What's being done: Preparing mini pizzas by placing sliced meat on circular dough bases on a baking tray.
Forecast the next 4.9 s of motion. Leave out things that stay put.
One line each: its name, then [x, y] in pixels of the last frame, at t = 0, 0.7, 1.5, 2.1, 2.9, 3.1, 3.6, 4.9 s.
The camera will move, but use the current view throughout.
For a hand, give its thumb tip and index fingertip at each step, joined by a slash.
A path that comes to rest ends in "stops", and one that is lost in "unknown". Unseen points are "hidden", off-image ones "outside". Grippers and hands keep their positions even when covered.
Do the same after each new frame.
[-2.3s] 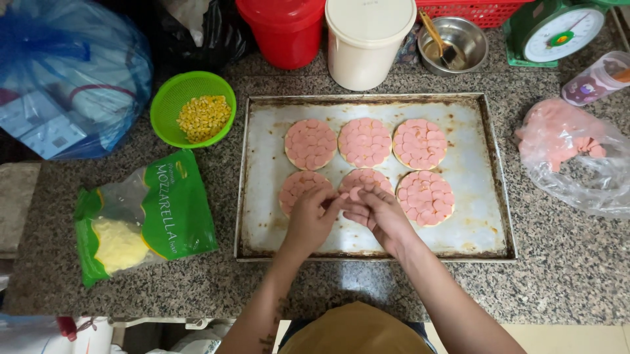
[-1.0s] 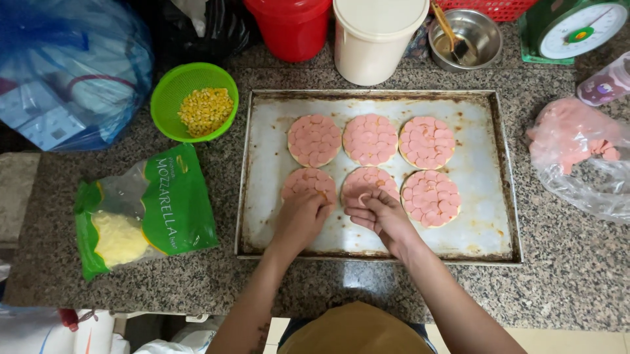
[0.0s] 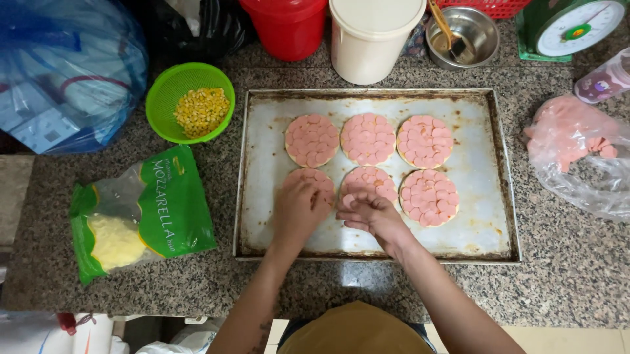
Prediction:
clear plastic bag of pink sliced meat: [579, 150] [579, 150] [579, 150] [579, 150] [579, 150] [579, 150] [609, 138] outside
left hand: [326, 191]/[319, 193] [300, 194]/[293, 200] [317, 195]/[310, 202] [270, 184]/[270, 193] [433, 176]/[430, 170] [532, 171]/[523, 156] [550, 128]/[534, 127] outside
right hand: [351, 203]/[349, 200] [347, 207]/[342, 201] [349, 203]/[344, 203] [363, 201]/[357, 198] [563, 198]/[562, 195] [615, 189]/outside outside outside

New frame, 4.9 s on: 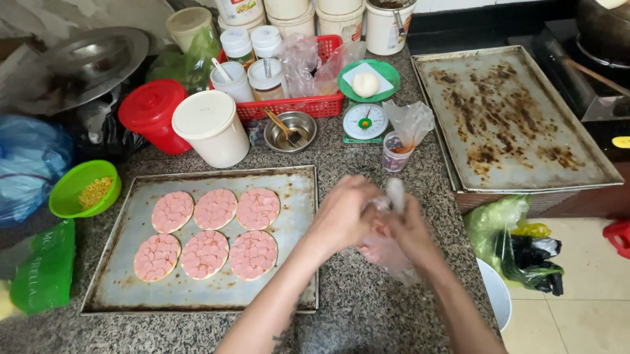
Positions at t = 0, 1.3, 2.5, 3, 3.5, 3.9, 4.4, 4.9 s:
clear plastic bag of pink sliced meat: [387, 236] [379, 252] [366, 254] [392, 221] [393, 211] [406, 200] stops
clear piping bag of yellow sauce: [338, 67] [338, 67] [338, 67] [338, 67] [338, 67] [338, 67] [338, 67] [331, 50]
left hand: [371, 209]/[381, 203] [384, 222]/[383, 225] [364, 248]/[373, 251] [317, 248]/[321, 239] [254, 252]/[259, 245] [259, 165]/[266, 163] [321, 76]/[324, 77] [318, 34]/[318, 44]
right hand: [381, 216]/[391, 195] [394, 224]/[383, 202] [361, 261]/[373, 217] [406, 208]/[397, 189] [372, 194]/[377, 176] [343, 229]/[348, 213] [346, 240]/[357, 236] [356, 242]/[360, 232]

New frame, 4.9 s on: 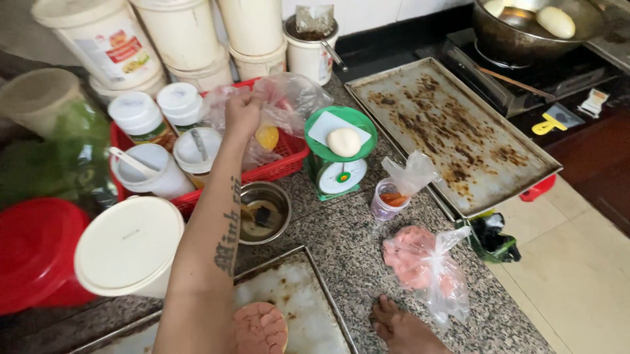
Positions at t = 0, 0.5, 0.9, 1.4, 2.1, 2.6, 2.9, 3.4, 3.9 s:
clear piping bag of yellow sauce: [281, 110] [299, 88] [445, 258] [436, 320] outside outside outside outside [418, 336]
left hand: [261, 95]/[263, 106] [248, 74]/[260, 60] [490, 348]/[494, 299] [443, 326]/[453, 317] outside outside outside [256, 335]/[280, 343] [401, 274]/[417, 322]
right hand: [378, 328]/[373, 309] [363, 294]/[365, 288] [381, 261]/[384, 239] [431, 301]/[399, 301] outside/[456, 352] [385, 347]/outside outside outside [475, 350]/[457, 331]

